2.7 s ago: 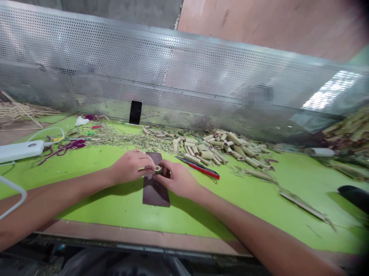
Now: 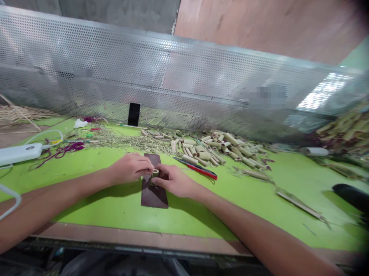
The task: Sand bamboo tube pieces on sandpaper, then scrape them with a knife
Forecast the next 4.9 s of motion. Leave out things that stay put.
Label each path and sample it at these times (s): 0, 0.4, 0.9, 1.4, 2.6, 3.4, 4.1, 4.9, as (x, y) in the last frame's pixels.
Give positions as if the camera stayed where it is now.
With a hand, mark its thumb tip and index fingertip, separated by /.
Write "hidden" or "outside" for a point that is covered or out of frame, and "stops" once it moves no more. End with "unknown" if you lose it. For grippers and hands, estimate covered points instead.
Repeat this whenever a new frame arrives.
short bamboo tube piece: (155, 176) (154, 172) (165, 161) (157, 163) (156, 170) (156, 177) (167, 155) (157, 175)
left hand: (153, 172)/(151, 173) (153, 165)/(150, 168) (144, 150)/(143, 155) (150, 166)/(151, 161) (153, 177)/(150, 178) (149, 183)/(147, 186) (130, 145)/(135, 145) (156, 174)/(153, 174)
right hand: (151, 180)/(152, 178) (151, 175)/(151, 175) (162, 156)/(165, 163) (156, 165)/(157, 167) (154, 172)/(158, 175) (154, 181)/(158, 179) (166, 157)/(168, 159) (154, 181)/(155, 177)

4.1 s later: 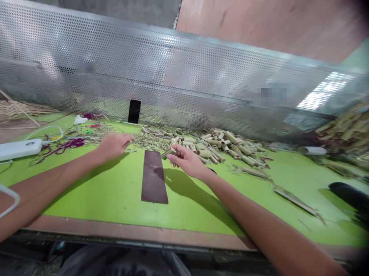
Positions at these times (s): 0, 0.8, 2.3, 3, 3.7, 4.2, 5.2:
short bamboo tube piece: (167, 153) (157, 172) (161, 161) (162, 164) (157, 171) (156, 171) (167, 154)
left hand: (130, 142)/(135, 142) (156, 171)/(154, 171) (152, 159)/(149, 164) (137, 148)/(139, 142) (156, 169)/(154, 172) (156, 170)/(154, 171) (148, 150)/(146, 154)
right hand: (166, 154)/(168, 156) (155, 178)/(156, 174) (161, 164)/(160, 165) (158, 167)/(162, 167) (154, 177)/(157, 174) (154, 177)/(156, 175) (165, 153)/(166, 157)

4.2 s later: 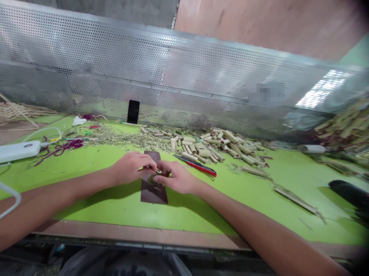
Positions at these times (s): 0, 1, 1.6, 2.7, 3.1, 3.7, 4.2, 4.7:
short bamboo tube piece: (155, 172) (166, 154) (157, 163) (164, 158) (158, 168) (158, 163) (158, 166) (158, 167)
left hand: (155, 170)/(153, 172) (147, 150)/(145, 155) (151, 168)/(149, 169) (136, 145)/(136, 144) (141, 155)/(141, 145) (153, 165)/(151, 166) stops
right hand: (153, 178)/(156, 176) (164, 154)/(165, 157) (156, 166)/(158, 167) (162, 161)/(165, 162) (156, 170)/(161, 170) (155, 169)/(160, 166) stops

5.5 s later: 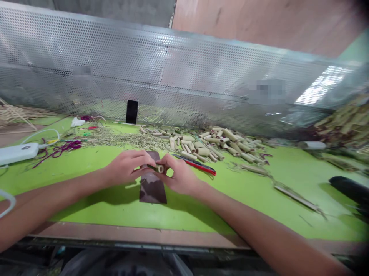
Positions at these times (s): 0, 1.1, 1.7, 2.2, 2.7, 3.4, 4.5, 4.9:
short bamboo tube piece: (159, 169) (158, 176) (157, 165) (159, 168) (159, 164) (158, 170) (158, 174) (158, 164)
left hand: (153, 169)/(154, 168) (154, 174)/(152, 178) (149, 160)/(148, 164) (153, 167)/(152, 167) (134, 149)/(136, 144) (156, 170)/(155, 171) (153, 171)/(151, 176) (148, 152)/(144, 157)
right hand: (156, 172)/(158, 169) (155, 183)/(158, 179) (159, 171)/(162, 168) (157, 173)/(160, 168) (160, 169)/(158, 164) (156, 175)/(157, 173) (156, 180)/(160, 177) (160, 169)/(164, 167)

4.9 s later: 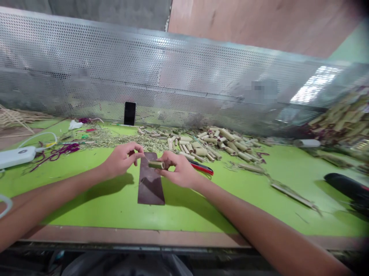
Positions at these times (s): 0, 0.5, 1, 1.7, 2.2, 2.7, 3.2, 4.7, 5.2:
short bamboo tube piece: (156, 165) (157, 163) (153, 174) (153, 172) (151, 175) (152, 178) (152, 182) (155, 168) (154, 171)
left hand: (146, 153)/(142, 158) (124, 144)/(126, 141) (146, 188)/(151, 165) (142, 161)/(145, 154) (154, 187)/(155, 168) (150, 171)/(151, 171) (150, 172)/(148, 175) (149, 169)/(155, 162) (150, 172)/(149, 172)
right hand: (158, 170)/(162, 168) (157, 168)/(160, 165) (154, 176)/(154, 171) (156, 175)/(154, 168) (150, 179)/(149, 171) (148, 180)/(149, 173) (147, 185)/(146, 179) (153, 169)/(152, 166) (151, 172)/(151, 168)

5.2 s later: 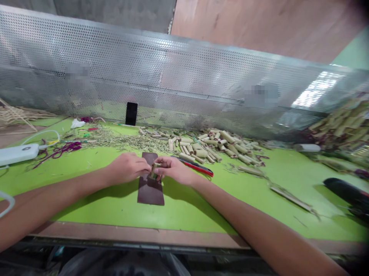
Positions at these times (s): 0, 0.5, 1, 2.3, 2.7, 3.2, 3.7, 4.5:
short bamboo tube piece: (155, 171) (158, 159) (158, 162) (150, 176) (150, 176) (150, 177) (150, 176) (155, 163)
left hand: (151, 171)/(149, 172) (146, 163)/(146, 165) (121, 140)/(127, 133) (150, 170)/(148, 173) (150, 170)/(148, 172) (144, 169)/(146, 173) (147, 168)/(147, 172) (141, 151)/(139, 155)
right hand: (152, 172)/(152, 168) (158, 157)/(159, 156) (158, 162)/(153, 158) (149, 176)/(147, 173) (149, 176)/(146, 173) (148, 177)/(146, 173) (148, 177)/(147, 175) (155, 163)/(153, 162)

